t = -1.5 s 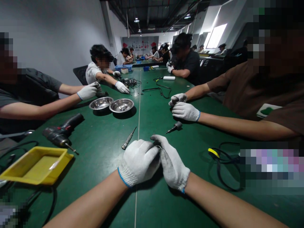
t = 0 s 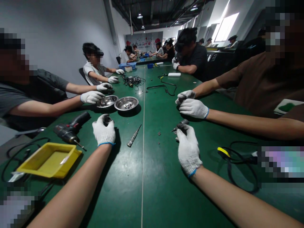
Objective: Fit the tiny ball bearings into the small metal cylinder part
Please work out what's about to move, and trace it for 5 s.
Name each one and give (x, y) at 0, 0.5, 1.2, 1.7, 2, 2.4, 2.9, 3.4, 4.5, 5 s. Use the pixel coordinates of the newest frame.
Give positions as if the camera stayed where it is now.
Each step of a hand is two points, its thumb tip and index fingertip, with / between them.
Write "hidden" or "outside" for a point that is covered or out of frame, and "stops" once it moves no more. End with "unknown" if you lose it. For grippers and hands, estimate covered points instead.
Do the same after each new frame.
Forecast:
metal cylinder part with shaft: (107, 120) (103, 121) (100, 121) (100, 118) (95, 121) stops
metal cylinder part with shaft: (183, 124) (183, 124) (183, 124) (183, 124) (183, 124) (184, 121) (179, 129) (177, 137) (173, 140) (174, 141)
left hand: (110, 121)/(107, 116) (107, 125)/(104, 118) (101, 124)/(100, 117) (104, 122)/(106, 116) (162, 131)/(164, 127) (179, 125)/(177, 126) (174, 135)/(172, 139) (159, 144)/(156, 144) (160, 140)/(163, 139) (159, 141)/(164, 140)
right hand: (178, 128)/(177, 127) (175, 129)/(174, 127) (174, 130)/(173, 128) (190, 128)/(186, 128) (197, 128)/(192, 126) (188, 129)/(191, 127) (174, 126)/(172, 128) (171, 138)/(171, 135) (160, 140)/(165, 145) (160, 141)/(165, 145)

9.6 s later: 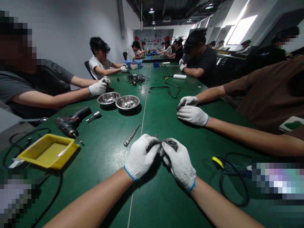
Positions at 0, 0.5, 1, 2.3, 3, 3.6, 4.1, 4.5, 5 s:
metal cylinder part with shaft: (171, 146) (171, 146) (170, 146) (167, 151) (167, 153) (167, 152) (167, 152) (169, 148) (173, 145)
left hand: (157, 144)/(160, 145) (156, 144)/(159, 146) (155, 142)/(158, 144) (165, 149)/(168, 151) (162, 151)/(165, 153) (163, 150)/(165, 153) (164, 151)/(165, 154) (151, 131)/(156, 131) (153, 141)/(156, 139)
right hand: (159, 141)/(163, 149) (158, 141)/(162, 149) (159, 140)/(162, 147) (156, 155)/(157, 153) (153, 156)/(157, 154) (154, 155)/(156, 154) (155, 155)/(158, 156) (158, 147)/(162, 149) (162, 142)/(165, 145)

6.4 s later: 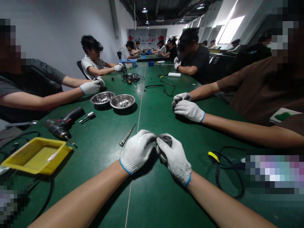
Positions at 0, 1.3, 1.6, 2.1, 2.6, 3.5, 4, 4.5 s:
metal cylinder part with shaft: (166, 141) (167, 142) (167, 141) (167, 142) (168, 143) (164, 141) (163, 140) (157, 141)
left hand: (151, 141)/(156, 138) (154, 141)/(156, 140) (153, 141)/(155, 140) (152, 141)/(155, 140) (153, 143)/(155, 144) (152, 139)/(154, 141) (150, 134)/(152, 136) (154, 139)/(155, 143)

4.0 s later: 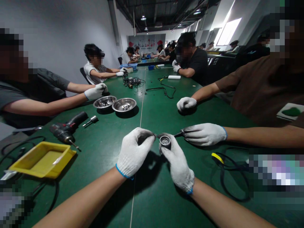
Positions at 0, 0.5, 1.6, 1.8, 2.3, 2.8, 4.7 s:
metal cylinder part with shaft: (165, 142) (159, 143) (158, 144) (160, 142) (158, 143) (158, 142) hidden
left hand: (152, 136)/(154, 138) (156, 141)/(157, 145) (154, 144)/(154, 147) (154, 143)/(154, 144) (157, 149)/(158, 144) (158, 149)/(158, 143) (149, 138)/(150, 138)
right hand: (160, 147)/(157, 137) (151, 148)/(152, 140) stops

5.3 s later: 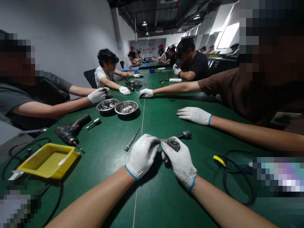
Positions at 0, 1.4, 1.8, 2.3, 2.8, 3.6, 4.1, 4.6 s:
left hand: (157, 144)/(159, 144) (157, 144)/(159, 144) (157, 145)/(159, 145) (157, 144)/(159, 145) (151, 140)/(154, 141) (155, 143)/(157, 144) stops
right hand: (159, 140)/(164, 147) (157, 141)/(163, 146) (158, 140)/(164, 145) (159, 140)/(164, 146) (158, 142)/(161, 138) (156, 144)/(159, 146) (158, 142)/(161, 148) (158, 141)/(161, 148)

